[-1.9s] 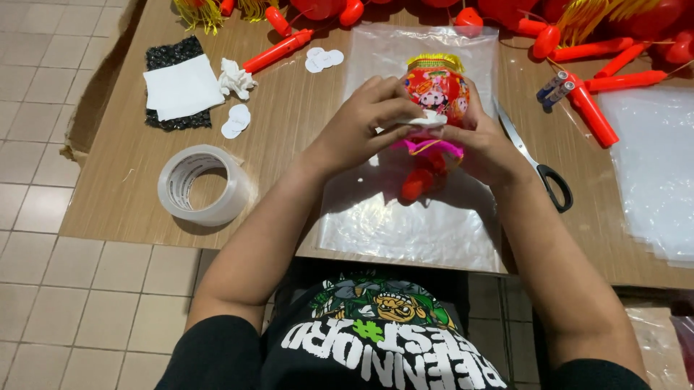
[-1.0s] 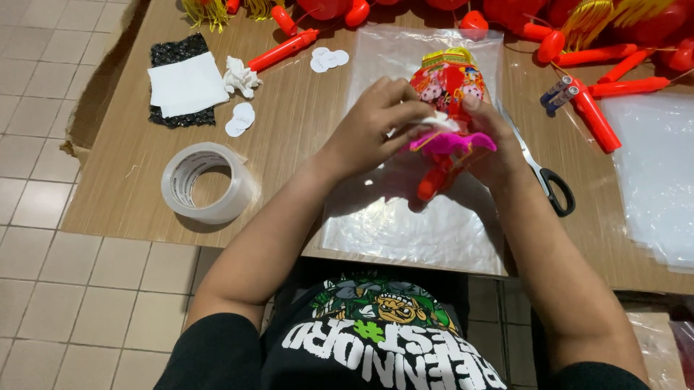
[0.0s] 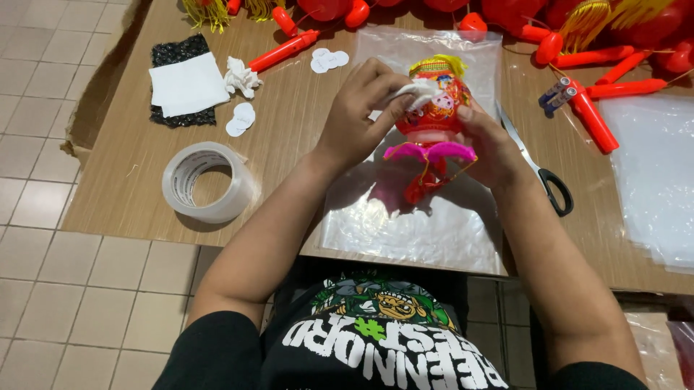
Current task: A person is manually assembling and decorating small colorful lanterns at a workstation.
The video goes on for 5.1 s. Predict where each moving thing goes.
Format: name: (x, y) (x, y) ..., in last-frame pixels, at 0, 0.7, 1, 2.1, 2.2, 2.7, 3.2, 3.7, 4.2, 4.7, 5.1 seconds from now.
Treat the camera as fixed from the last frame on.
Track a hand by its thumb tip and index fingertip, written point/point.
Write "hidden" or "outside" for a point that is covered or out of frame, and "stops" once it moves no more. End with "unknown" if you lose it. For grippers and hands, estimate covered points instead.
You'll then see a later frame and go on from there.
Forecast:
red toy lantern with pink canopy and yellow fringe: (434, 113) (428, 125) (440, 106) (428, 117) (428, 119) (443, 114) (421, 131) (438, 108) (448, 115) (425, 137) (447, 110)
white wiping tissue: (416, 94) (423, 97) (432, 126) (421, 96) (420, 92) (430, 108) (417, 92) (425, 109) (426, 107) (422, 95) (436, 115)
left hand: (410, 97)/(414, 88) (419, 104)/(417, 94) (424, 128)/(424, 119) (414, 100)/(415, 90) (411, 95)/(414, 83) (423, 114)/(424, 100) (412, 95)/(409, 89) (418, 113)/(420, 99) (419, 113)/(418, 102) (415, 99)/(413, 90) (428, 125)/(430, 110)
right hand: (457, 111)/(430, 91) (443, 129)/(431, 101) (454, 104)/(446, 84) (461, 115)/(437, 90) (459, 118)/(443, 87) (462, 105)/(443, 90) (430, 136)/(433, 94) (483, 96)/(439, 98) (480, 96)/(439, 92) (446, 132)/(424, 92) (470, 104)/(442, 89)

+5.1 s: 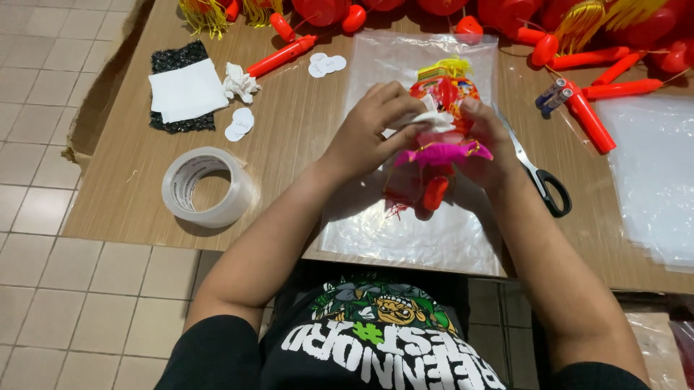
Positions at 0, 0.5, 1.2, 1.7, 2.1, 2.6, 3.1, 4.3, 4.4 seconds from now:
red toy lantern with pink canopy and yellow fringe: (444, 114) (452, 104) (437, 124) (440, 103) (444, 116) (427, 124) (415, 142) (429, 132) (426, 136)
white wiping tissue: (433, 119) (419, 112) (431, 113) (421, 111) (432, 133) (423, 111) (411, 100) (424, 112) (417, 104)
left hand: (425, 129)/(426, 114) (417, 117)/(418, 106) (423, 123)/(424, 109) (415, 116)/(417, 105) (427, 138)/(428, 127) (418, 117)/(418, 105) (406, 104)/(403, 96) (416, 120)/(414, 107) (412, 112)/(408, 102)
right hand: (466, 108)/(439, 93) (487, 92)/(450, 80) (448, 112)/(438, 98) (475, 84)/(430, 83) (453, 97)/(429, 100) (435, 119)/(435, 95) (425, 133)/(410, 111) (447, 115)/(417, 120) (441, 119)/(415, 124)

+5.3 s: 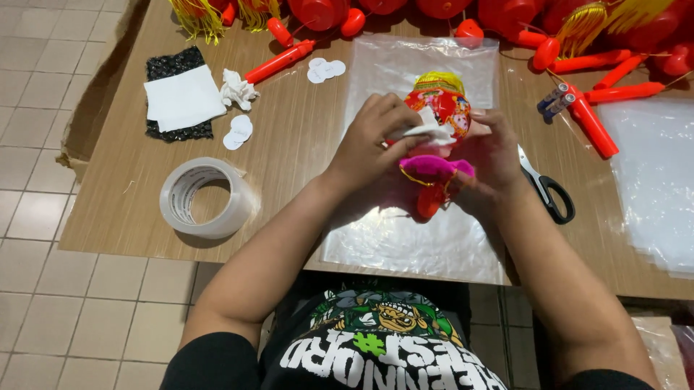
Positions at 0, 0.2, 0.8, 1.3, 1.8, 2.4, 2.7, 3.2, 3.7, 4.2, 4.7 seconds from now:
red toy lantern with pink canopy and yellow fringe: (438, 125) (442, 116) (419, 152) (429, 137) (436, 131) (423, 144) (441, 118) (432, 132) (440, 119) (430, 122) (422, 135)
white wiping tissue: (433, 130) (419, 117) (418, 110) (416, 109) (425, 132) (417, 111) (432, 131) (430, 124) (427, 123) (434, 126) (392, 85)
left hand: (424, 138)/(421, 125) (417, 125)/(413, 112) (414, 116)/(407, 108) (412, 117)/(405, 111) (424, 141)/(421, 128) (411, 116)/(409, 110) (423, 138)/(420, 126) (421, 131)/(416, 119) (421, 132)/(417, 123) (422, 136)/(422, 125) (387, 99)/(383, 96)
right hand: (473, 107)/(432, 103) (481, 102)/(436, 105) (435, 151)/(423, 110) (443, 133)/(425, 111) (445, 137)/(437, 101) (433, 148)/(425, 98) (453, 123)/(431, 103) (443, 136)/(443, 102) (463, 122)/(457, 95) (445, 128)/(428, 93) (413, 181)/(440, 106)

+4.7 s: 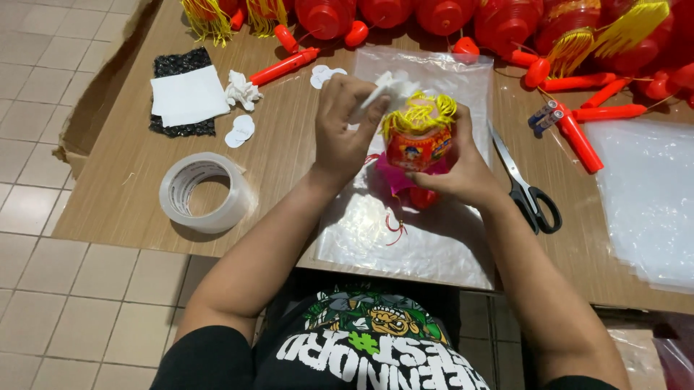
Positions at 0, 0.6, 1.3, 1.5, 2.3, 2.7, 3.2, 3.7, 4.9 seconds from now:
red toy lantern with pink canopy and yellow fringe: (419, 139) (427, 122) (445, 113) (437, 117) (422, 127) (404, 138) (422, 130) stops
white wiping tissue: (393, 89) (381, 86) (390, 126) (381, 100) (407, 122) (383, 87) (401, 115) (395, 113) (412, 127)
left hand: (387, 101)/(384, 98) (381, 91)/(370, 95) (401, 131)/(384, 130) (380, 99)/(367, 110) (412, 130)/(392, 127) (382, 94)/(373, 99) (404, 121)/(383, 124) (399, 116)/(380, 121) (419, 132)/(398, 133)
right hand: (409, 183)/(437, 112) (420, 158)/(453, 94) (419, 137)/(473, 92) (401, 153)/(457, 99) (412, 158)/(443, 102) (403, 167)/(421, 112) (404, 164)/(434, 108) (412, 166)/(432, 111) (412, 161)/(430, 103)

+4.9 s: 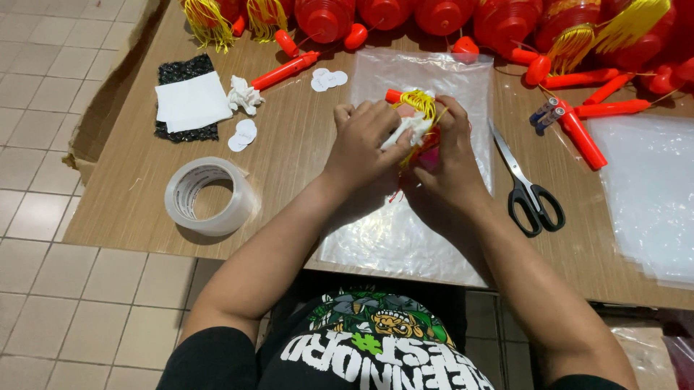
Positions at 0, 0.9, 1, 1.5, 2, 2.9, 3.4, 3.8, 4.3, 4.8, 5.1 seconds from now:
red toy lantern with pink canopy and yellow fringe: (418, 129) (406, 139) (404, 139) (405, 139) (404, 140) (431, 117) (419, 128) (426, 123) (425, 129) (436, 131) (446, 115)
white wiping tissue: (410, 129) (387, 108) (384, 107) (388, 108) (385, 104) (414, 133) (406, 122) (402, 119) (403, 117) (393, 113) (413, 125)
left hand: (417, 133)/(397, 135) (392, 113)/(372, 121) (389, 111)/(369, 121) (391, 110)/(371, 120) (390, 107)/(371, 118) (419, 137)/(394, 137) (411, 128)/(386, 131) (408, 122)/(384, 130) (406, 123)/(386, 135) (393, 108)/(384, 134) (417, 128)/(400, 147)
right hand: (412, 163)/(428, 105) (402, 171)/(415, 114) (402, 171)/(412, 114) (405, 171)/(414, 113) (407, 173)/(412, 112) (410, 153)/(451, 90) (401, 167)/(439, 97) (406, 155)/(449, 87) (424, 142)/(431, 100) (461, 137)/(434, 117) (479, 76)/(441, 103)

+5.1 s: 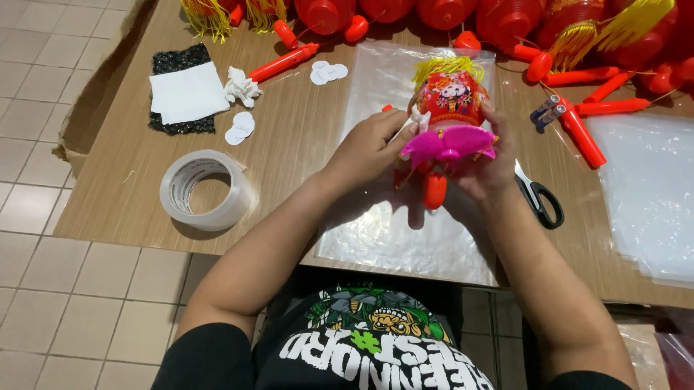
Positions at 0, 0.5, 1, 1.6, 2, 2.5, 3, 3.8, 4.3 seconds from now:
red toy lantern with pink canopy and yellow fringe: (449, 112) (442, 112) (439, 117) (450, 117) (437, 121) (457, 107) (457, 105) (463, 113) (480, 96)
white wiping tissue: (415, 121) (408, 132) (401, 143) (397, 114) (413, 152) (400, 119) (422, 130) (412, 112) (405, 101)
left hand: (420, 125)/(401, 144) (416, 124)/(429, 120) (420, 146)/(428, 141) (412, 121)/(406, 111) (425, 159)/(428, 151) (411, 127)/(406, 117) (430, 146)/(436, 134) (433, 152)/(434, 153) (398, 108)/(404, 96)
right hand: (484, 73)/(444, 99) (475, 77)/(436, 101) (471, 95)/(431, 116) (478, 99)/(443, 102) (445, 121)/(447, 97) (446, 117)/(486, 79) (441, 123)/(483, 80) (462, 129)/(467, 95) (477, 102)/(502, 69)

